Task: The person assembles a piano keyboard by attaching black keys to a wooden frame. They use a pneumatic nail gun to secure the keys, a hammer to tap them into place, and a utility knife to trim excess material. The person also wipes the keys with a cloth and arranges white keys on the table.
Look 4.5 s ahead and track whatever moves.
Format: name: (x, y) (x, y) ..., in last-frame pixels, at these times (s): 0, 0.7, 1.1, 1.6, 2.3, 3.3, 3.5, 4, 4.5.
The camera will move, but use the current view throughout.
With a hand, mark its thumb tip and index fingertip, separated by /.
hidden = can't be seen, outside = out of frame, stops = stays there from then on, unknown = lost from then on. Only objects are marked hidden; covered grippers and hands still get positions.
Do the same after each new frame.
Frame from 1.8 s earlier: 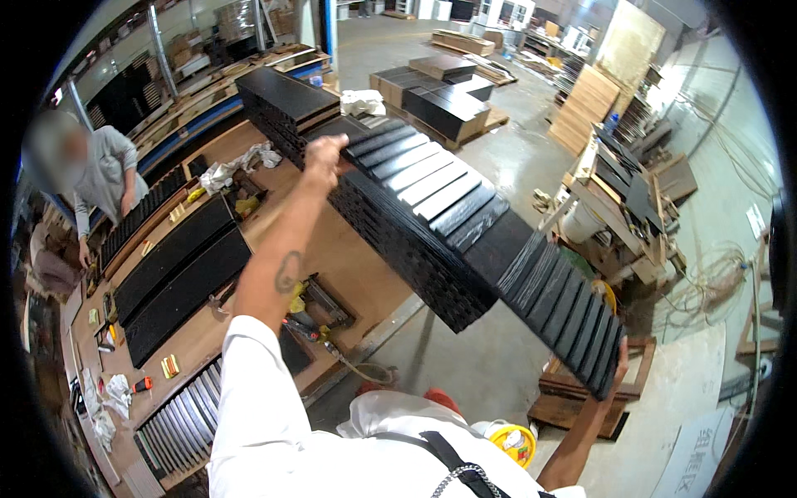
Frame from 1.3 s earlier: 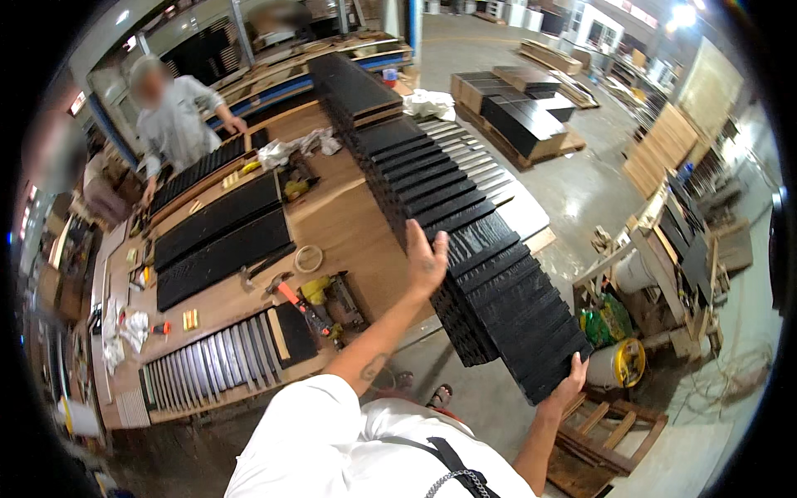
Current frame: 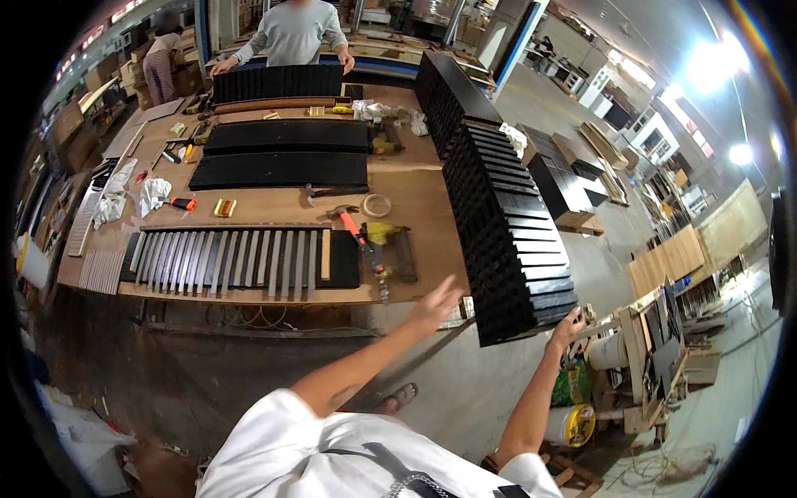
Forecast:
black slatted panel: (517, 212) (491, 209) stops
bunch of wooden slats: (110, 271) (110, 271) (110, 271) (110, 271) (114, 267) (126, 259) (158, 257) (146, 257) (146, 257)
left hand: (448, 292)/(442, 277) (241, 490)/(248, 492) (189, 474)/(193, 473) (95, 343)/(98, 345) (78, 320)/(81, 314) (76, 312)/(80, 307) (73, 306)/(77, 302) (69, 293)/(72, 290) (67, 307)/(70, 303)
right hand: (576, 307)/(577, 313) (235, 337)/(235, 332) (130, 316)/(131, 296) (117, 305)/(120, 275) (119, 298)/(125, 269) (126, 286)/(137, 268) (157, 284)/(172, 266) (99, 300)/(105, 271) (106, 290)/(113, 262)

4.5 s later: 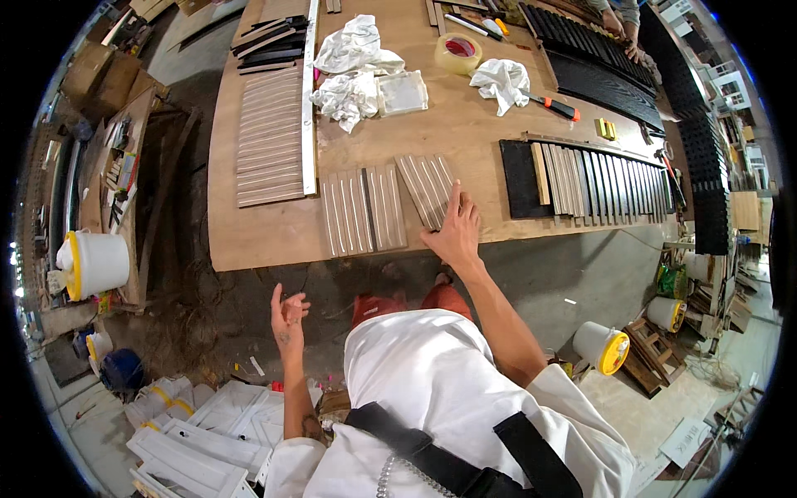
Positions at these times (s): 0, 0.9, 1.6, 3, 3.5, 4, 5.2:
bunch of wooden slats: (427, 189) (634, 191) stops
bunch of wooden slats: (344, 214) (344, 214) (346, 214) (594, 203) (578, 178) (602, 185) (619, 173)
bunch of wooden slats: (384, 208) (384, 208) (386, 206) (653, 257) (678, 237) (649, 188) (642, 194)
left hand: (296, 301)/(279, 285) (331, 295)/(319, 283) (362, 261)/(309, 220) (586, 233)/(565, 194) (582, 201)/(561, 188) (606, 207)/(588, 195) (650, 170)/(643, 156)
right hand: (423, 230)/(461, 182) (620, 208)/(651, 198) (387, 263)/(405, 209) (638, 289)/(650, 270) (670, 265)/(676, 249) (636, 210)/(657, 196) (657, 224)/(659, 221)

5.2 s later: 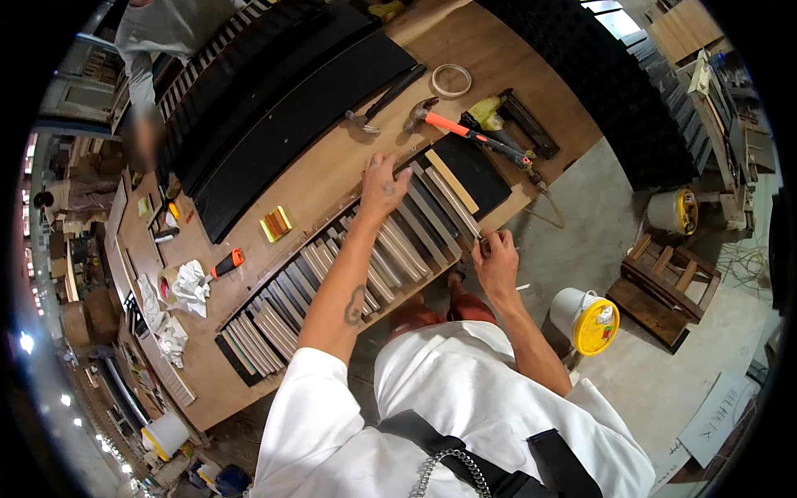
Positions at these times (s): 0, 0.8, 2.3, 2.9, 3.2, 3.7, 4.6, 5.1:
single wooden slat: (453, 203) (444, 189) stops
single wooden slat: hidden (398, 237) (432, 200) stops
single wooden slat: hidden hidden (393, 240) (426, 219) (424, 216) (426, 220) (453, 264) (431, 243)
left hand: (410, 170)/(393, 152) (374, 184)/(371, 175) (369, 184)/(371, 173) (352, 199)/(353, 188) (353, 201)/(353, 190) (355, 202)/(355, 191) (350, 203)/(355, 200) (347, 202)/(353, 200)
right hand: (476, 242)/(482, 232) (432, 271)/(434, 254) (426, 279)/(429, 264) (447, 260)/(453, 256) (449, 257)/(454, 252) (452, 259)/(455, 254) (471, 302)/(478, 289) (456, 280)/(462, 265)

